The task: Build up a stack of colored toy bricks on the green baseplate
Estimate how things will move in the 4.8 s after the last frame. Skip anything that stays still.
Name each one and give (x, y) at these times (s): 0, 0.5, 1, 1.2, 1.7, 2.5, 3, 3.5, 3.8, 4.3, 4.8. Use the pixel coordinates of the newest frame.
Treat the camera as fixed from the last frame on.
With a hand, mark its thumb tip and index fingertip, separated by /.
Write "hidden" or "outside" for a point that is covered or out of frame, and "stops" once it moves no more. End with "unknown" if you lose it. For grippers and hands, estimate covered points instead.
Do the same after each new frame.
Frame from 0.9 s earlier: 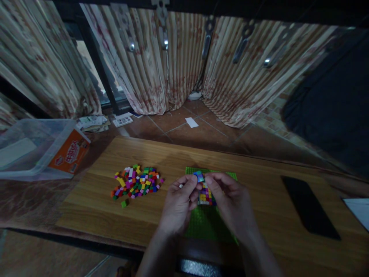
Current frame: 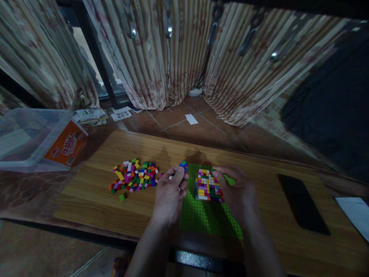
handful of small colored bricks: (174, 178) (174, 180) (173, 180) (174, 180) (177, 181) (188, 182) (188, 182) (177, 180) (176, 180) (177, 180) (180, 181)
light blue brick: (183, 163) (184, 164) (184, 165) (185, 166) (188, 166) (202, 172) (203, 173) (186, 165) (186, 165) (186, 166) (191, 168)
dark blue brick: (185, 168) (185, 170) (185, 170) (186, 170) (190, 171) (199, 173) (201, 174) (188, 171) (188, 171) (188, 171) (193, 174)
left hand: (189, 167)/(183, 171) (188, 168)/(183, 172) (188, 168)/(183, 172) (189, 168)/(184, 172) (193, 171)/(187, 175) (204, 175)/(202, 181) (204, 175)/(201, 180) (191, 169)/(186, 174) (191, 169)/(186, 174) (192, 170)/(187, 174) (197, 172)/(189, 176)
right hand: (215, 172)/(212, 171) (202, 174)/(200, 174) (202, 173)/(200, 176) (202, 174)/(199, 176) (204, 173)/(201, 172) (204, 175)/(202, 178) (208, 175)/(205, 176) (206, 175)/(205, 175) stops

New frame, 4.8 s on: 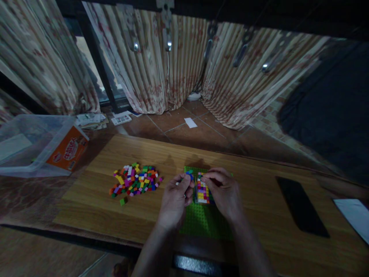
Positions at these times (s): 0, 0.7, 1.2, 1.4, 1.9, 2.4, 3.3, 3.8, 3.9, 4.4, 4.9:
handful of small colored bricks: (179, 185) (188, 187) (180, 184) (180, 185) (180, 184) (182, 186) (183, 185) (186, 191) stops
light blue brick: (190, 172) (203, 175) (210, 176) hidden hidden hidden hidden hidden hidden hidden hidden
dark blue brick: (192, 177) (201, 179) (192, 176) (192, 177) (192, 177) (194, 178) (228, 171) hidden hidden hidden hidden
left hand: (196, 175)/(189, 180) (206, 180)/(204, 186) (196, 174)/(191, 180) (196, 175)/(191, 180) (196, 176)/(191, 181) (199, 179)/(193, 184) (200, 176)/(199, 180) (196, 175)/(194, 177) (196, 175)/(194, 177) (198, 176)/(194, 178) (193, 173)/(195, 178)
right hand: (204, 177)/(202, 179) (206, 175)/(201, 181) (212, 176)/(210, 177) (208, 178)/(205, 179) (205, 176)/(207, 178) (206, 178)/(207, 176) (229, 173)/(226, 172) (217, 180)/(211, 179) (216, 179)/(209, 179) stops

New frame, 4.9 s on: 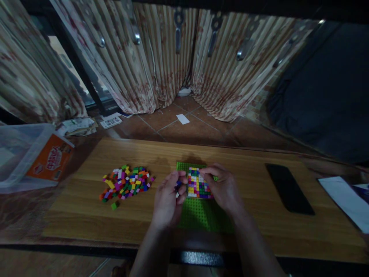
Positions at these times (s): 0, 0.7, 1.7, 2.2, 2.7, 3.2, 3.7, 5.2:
pink brick: hidden (179, 180) (185, 172) (188, 171) (201, 168) (204, 167) (203, 168) hidden
blue brick: hidden hidden hidden hidden (184, 179) (178, 177) (179, 177) (192, 181)
left hand: (181, 170)/(184, 174) (170, 170)/(181, 162) (182, 172)/(184, 178) (183, 171)/(184, 182) (183, 170)/(183, 184) (180, 170)/(177, 180) (181, 170)/(179, 180) (193, 172)/(189, 185)
right hand: (203, 172)/(198, 175) (187, 183)/(180, 174) (187, 177)/(183, 172) (188, 176)/(185, 177) (202, 169)/(202, 169) (204, 167)/(203, 167) (203, 167)/(201, 170) (206, 168)/(201, 173)

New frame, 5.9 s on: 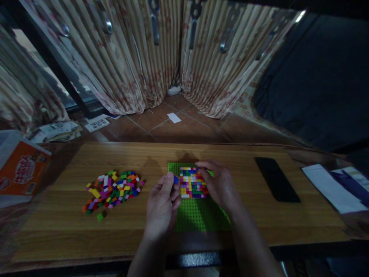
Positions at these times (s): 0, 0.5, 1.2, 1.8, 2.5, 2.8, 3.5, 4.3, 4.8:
blue brick: (176, 180) (176, 180) (175, 181) (180, 179) (206, 166) (200, 169) (198, 169) hidden hidden
left hand: (177, 174)/(174, 185) (177, 174)/(174, 186) (177, 175)/(174, 185) (178, 174)/(178, 183) (176, 174)/(177, 177) (176, 176)/(177, 177) (175, 175)/(177, 177) (148, 175)/(159, 168) (157, 171)/(166, 173)
right hand: (202, 168)/(194, 166) (201, 169)/(196, 159) (199, 166)/(196, 159) (188, 177)/(184, 173) (209, 166)/(206, 165) (202, 169)/(198, 169) (200, 170)/(197, 170) (168, 203)/(165, 195) (180, 185)/(178, 183)

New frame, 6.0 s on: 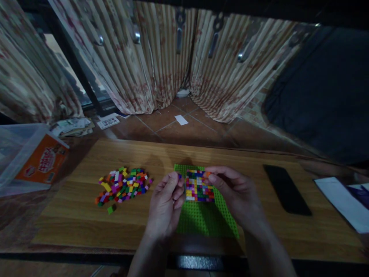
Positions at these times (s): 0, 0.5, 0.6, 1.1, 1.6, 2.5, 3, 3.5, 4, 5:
orange brick: (208, 175) (214, 171) (213, 171) (211, 171) hidden hidden hidden hidden hidden hidden
purple brick: (180, 177) (181, 175) (180, 175) (180, 175) (184, 176) (189, 177) (211, 173) (204, 174) (204, 173) hidden
left hand: (182, 174)/(178, 181) (183, 172)/(179, 178) (184, 173)/(179, 178) (184, 174)/(179, 180) (186, 176)/(183, 180) (188, 181)/(184, 184) (181, 176)/(178, 180) (181, 175)/(178, 180) (181, 176)/(177, 181) (189, 179)/(191, 189)
right hand: (211, 176)/(206, 172) (214, 173)/(212, 173) (213, 173)/(211, 172) (210, 173)/(209, 172) (212, 174)/(211, 168) (194, 183)/(191, 176) (211, 174)/(209, 172) (203, 176)/(204, 175) (202, 175)/(203, 170) (194, 184)/(185, 179)

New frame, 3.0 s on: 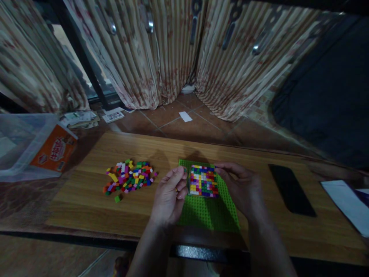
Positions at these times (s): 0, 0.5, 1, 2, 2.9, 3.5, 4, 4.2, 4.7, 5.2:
handful of small colored bricks: hidden (176, 189) hidden hidden hidden (179, 187) (179, 187) (179, 187) (180, 185) (182, 182)
purple brick: (216, 168) (208, 170) (209, 168) hidden hidden hidden hidden hidden hidden hidden
dark green brick: hidden hidden hidden (197, 179) (202, 175) (213, 170) (211, 168) (211, 168) hidden hidden
left hand: (187, 169)/(183, 174) (187, 169)/(183, 174) (187, 169)/(183, 175) (196, 172)/(196, 183) (203, 175)/(203, 183) (185, 168)/(188, 172) (185, 168)/(188, 171) (184, 170)/(188, 172) (181, 167)/(186, 170) (172, 165)/(183, 162)
right hand: (217, 169)/(214, 167) (208, 171)/(208, 170) (207, 171)/(208, 165) (200, 178)/(191, 173) (206, 178)/(201, 174) (214, 171)/(212, 172) (211, 171)/(211, 165) (210, 171)/(210, 167) (210, 174)/(209, 165) (206, 176)/(205, 173)

